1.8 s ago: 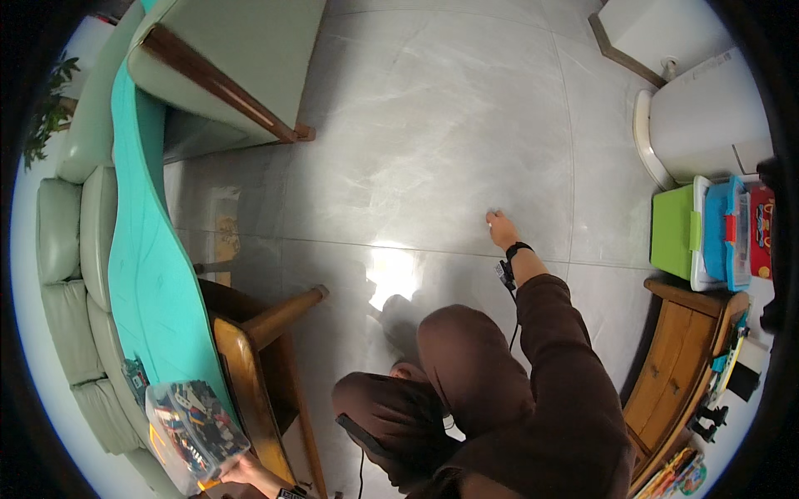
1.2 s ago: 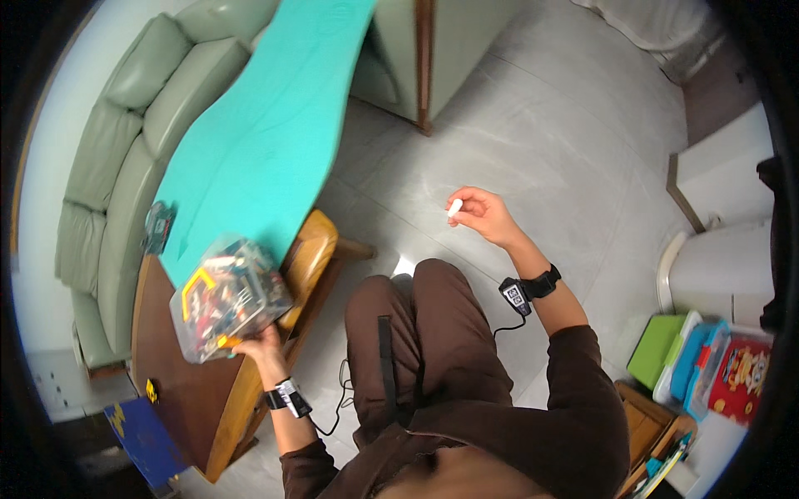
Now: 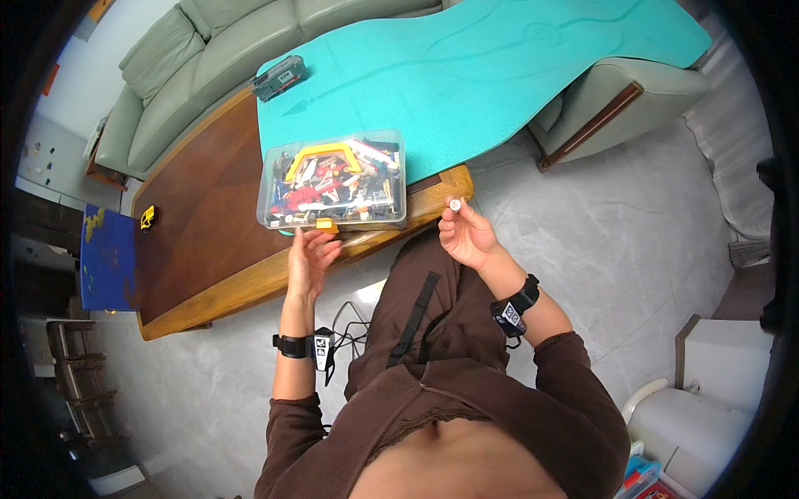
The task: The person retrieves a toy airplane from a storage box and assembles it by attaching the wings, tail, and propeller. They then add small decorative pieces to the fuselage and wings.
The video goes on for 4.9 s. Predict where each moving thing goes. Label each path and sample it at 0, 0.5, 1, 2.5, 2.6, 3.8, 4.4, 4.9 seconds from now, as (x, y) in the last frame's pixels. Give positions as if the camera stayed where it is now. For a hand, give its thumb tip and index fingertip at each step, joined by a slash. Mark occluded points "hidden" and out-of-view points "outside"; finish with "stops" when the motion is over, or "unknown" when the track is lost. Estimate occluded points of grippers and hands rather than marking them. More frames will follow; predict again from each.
clear brick box with yellow handle: (332, 183) (332, 183) (359, 199) (677, 396) (682, 405) hidden hidden hidden
small white cylindrical brick: (454, 205) (432, 189) hidden hidden hidden hidden hidden hidden
left hand: (295, 229)/(319, 232) (248, 205)/(274, 196) (269, 237)/(307, 221) unknown
right hand: (463, 198)/(454, 202) (440, 189)/(434, 188) (439, 178)/(425, 181) (692, 481)/(691, 465) unknown

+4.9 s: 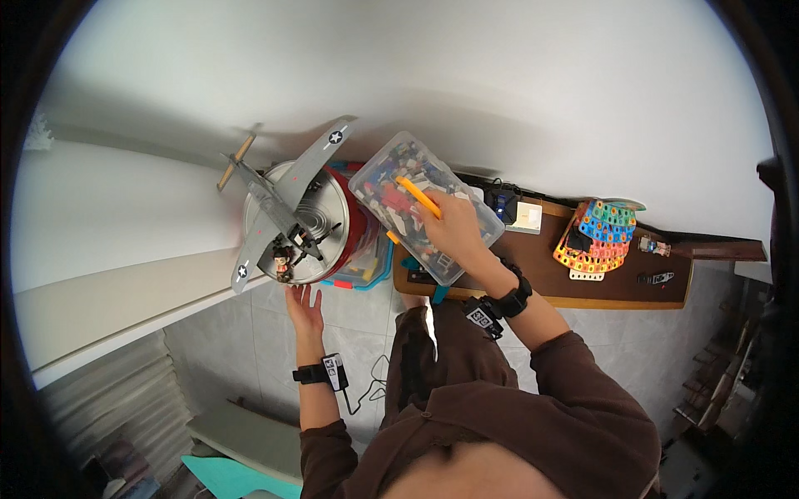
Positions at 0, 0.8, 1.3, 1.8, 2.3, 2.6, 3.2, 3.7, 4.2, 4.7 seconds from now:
clear brick box with yellow handle: (422, 206) (398, 193) (399, 194) (398, 190) (391, 181) (383, 177) (379, 174) (381, 175) (398, 191) (400, 188)
large red tin: (310, 223) (308, 224) (308, 224) (306, 228) (304, 241) (302, 248) (300, 251) (301, 251) (310, 241) (307, 245)
gray model propeller plane: (281, 210) (283, 206) (282, 208) (281, 212) (279, 231) (273, 233) (270, 237) (274, 233) (286, 227) (281, 233)
small doll figurine: (282, 262) (282, 263) (283, 262) (285, 265) (283, 279) hidden hidden hidden (283, 278) hidden
left hand: (284, 288)/(294, 282) (297, 282)/(283, 277) (297, 279)/(283, 270) (300, 281)/(279, 273) (300, 293)/(276, 285) (298, 289)/(275, 285) (289, 287)/(277, 285) (296, 293)/(274, 291) stops
right hand: (420, 209)/(421, 202) (393, 188)/(399, 186) (396, 190)/(400, 186) (391, 189)/(396, 186) (378, 181)/(382, 178) (376, 181)/(379, 178) (375, 177)/(376, 173) (376, 173)/(377, 168) (388, 180)/(387, 176) (392, 180)/(388, 174)

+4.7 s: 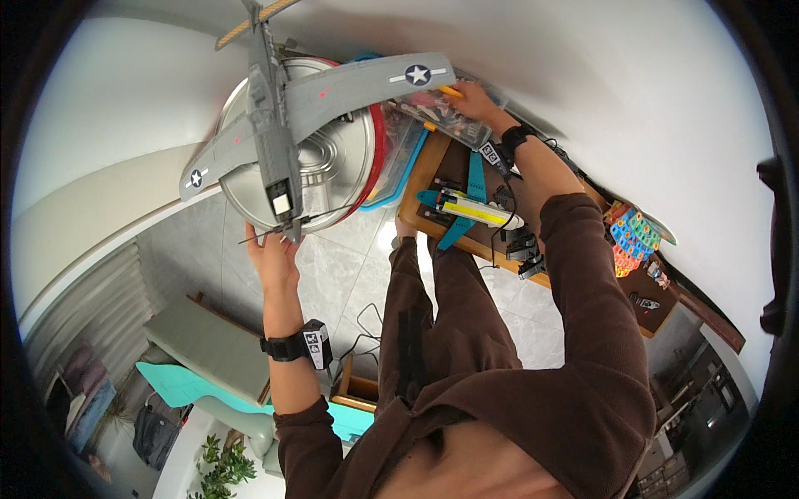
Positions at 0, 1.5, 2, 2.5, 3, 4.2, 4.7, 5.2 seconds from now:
clear brick box with yellow handle: (449, 109) (443, 118) (448, 132) (444, 130) (444, 135) (438, 124) stops
large red tin: (305, 147) (308, 142) (307, 143) (304, 146) (301, 149) (310, 135) (306, 135) (312, 126)
gray model propeller plane: (273, 131) (261, 114) (260, 113) (260, 109) (264, 108) (266, 103) (264, 100) (261, 92)
left hand: (276, 219)/(251, 218) (268, 213)/(278, 199) (271, 213)/(277, 198) (271, 226)/(276, 206) (274, 231)/(275, 207) (272, 217)/(283, 199) stops
right hand: (445, 97)/(442, 87) (446, 120)/(445, 119) (448, 133)/(448, 134) (428, 136)/(433, 133) (477, 91)/(479, 95) (436, 125)/(449, 124) (435, 208)/(439, 216) (472, 210)/(463, 223)

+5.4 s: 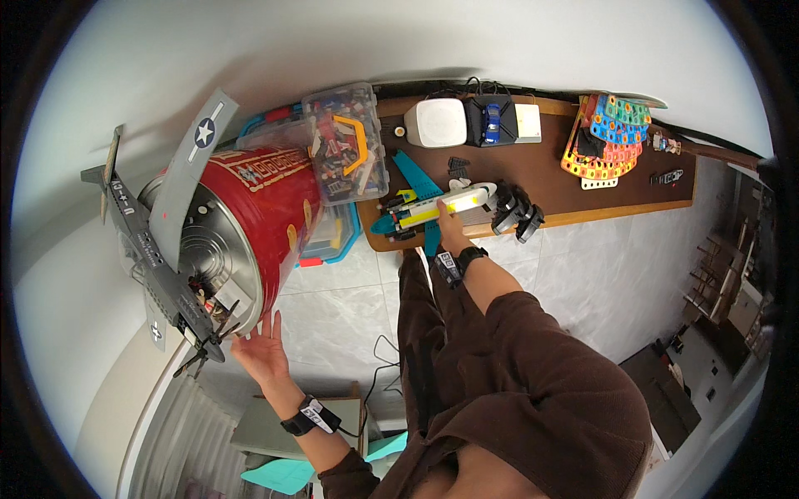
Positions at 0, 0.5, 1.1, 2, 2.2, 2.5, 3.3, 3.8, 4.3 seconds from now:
white, teal and yellow toy airplane: (437, 208) (441, 201) (451, 226) (422, 312) (413, 307) (397, 309) (389, 315) (386, 322) (381, 332)
white tapered tail piece: (458, 185) (458, 185) (458, 185) (458, 185) (458, 185) (458, 185) (458, 185) (456, 192) (450, 290)
left hand: (233, 333)/(238, 310) (230, 333)/(239, 310) (326, 308)/(332, 296) (403, 318)/(405, 312) (396, 316)/(401, 307) (379, 318)/(389, 308) (374, 317)/(384, 302) stops
right hand: (439, 203)/(441, 212) (435, 191)/(442, 199) (447, 213)/(453, 220) (403, 308)/(414, 292) (446, 248)/(442, 244) (445, 215)/(444, 211) (464, 200)/(468, 190) (454, 205)/(463, 192) (451, 291)/(457, 276)

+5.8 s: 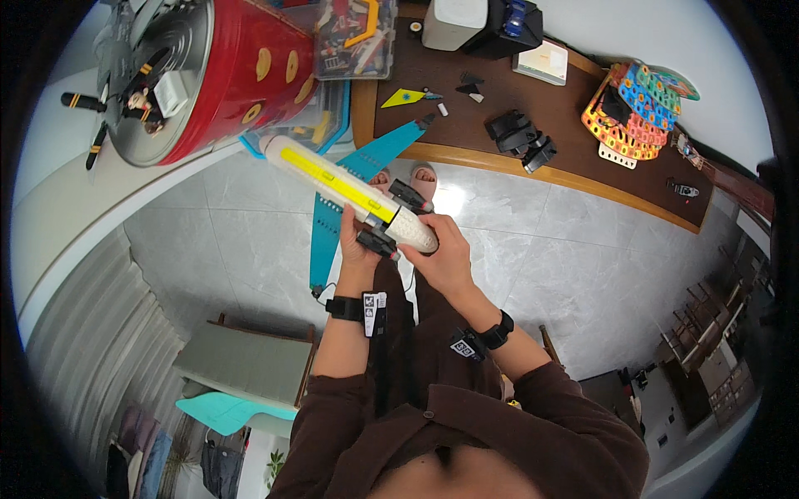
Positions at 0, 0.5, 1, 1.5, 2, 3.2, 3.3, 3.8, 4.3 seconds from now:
white, teal and yellow toy airplane: (340, 186) (337, 190) (343, 185) (350, 179) (351, 180) (328, 188) (327, 187) (338, 191) (368, 194)
white tapered tail piece: (413, 232) (466, 132) (463, 125) stops
small flat white brick: (476, 96) (476, 96) (476, 96) (476, 96) (476, 96) (477, 90) (477, 89) (415, 186) hidden
left hand: (343, 206)/(363, 187) (335, 205)/(356, 184) (349, 204)/(368, 184) (361, 209)/(378, 191) (362, 212)/(381, 197) (332, 202)/(345, 187) (332, 202)/(346, 188) (344, 209)/(364, 201) (383, 229)/(402, 222)
right hand: (405, 247)/(424, 221) (457, 136)/(477, 129) (419, 173)/(428, 185) (391, 226)/(394, 208) (388, 223)/(393, 214) (475, 95)/(480, 94) (475, 94)/(479, 96) (420, 200)/(429, 202) (412, 256)/(417, 250)

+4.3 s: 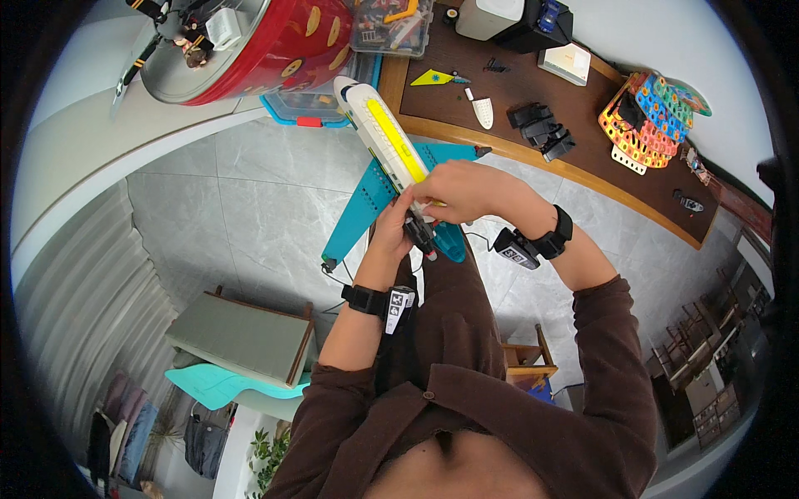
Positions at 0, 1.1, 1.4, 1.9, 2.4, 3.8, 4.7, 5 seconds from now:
white, teal and yellow toy airplane: (393, 152) (385, 160) (386, 156) (392, 153) (388, 152) (420, 154) (395, 148) (394, 151)
left hand: (405, 187)/(422, 184) (396, 183)/(419, 170) (401, 184)/(420, 173) (406, 184)/(424, 174) (401, 184)/(421, 175) (424, 215)/(422, 193) (406, 222)/(400, 196) (409, 223)/(405, 199)
right hand: (434, 212)/(439, 208) (440, 226)/(445, 199) (453, 229)/(440, 216) (450, 226)/(437, 215) (446, 230)/(441, 211) (430, 234)/(432, 204) stops

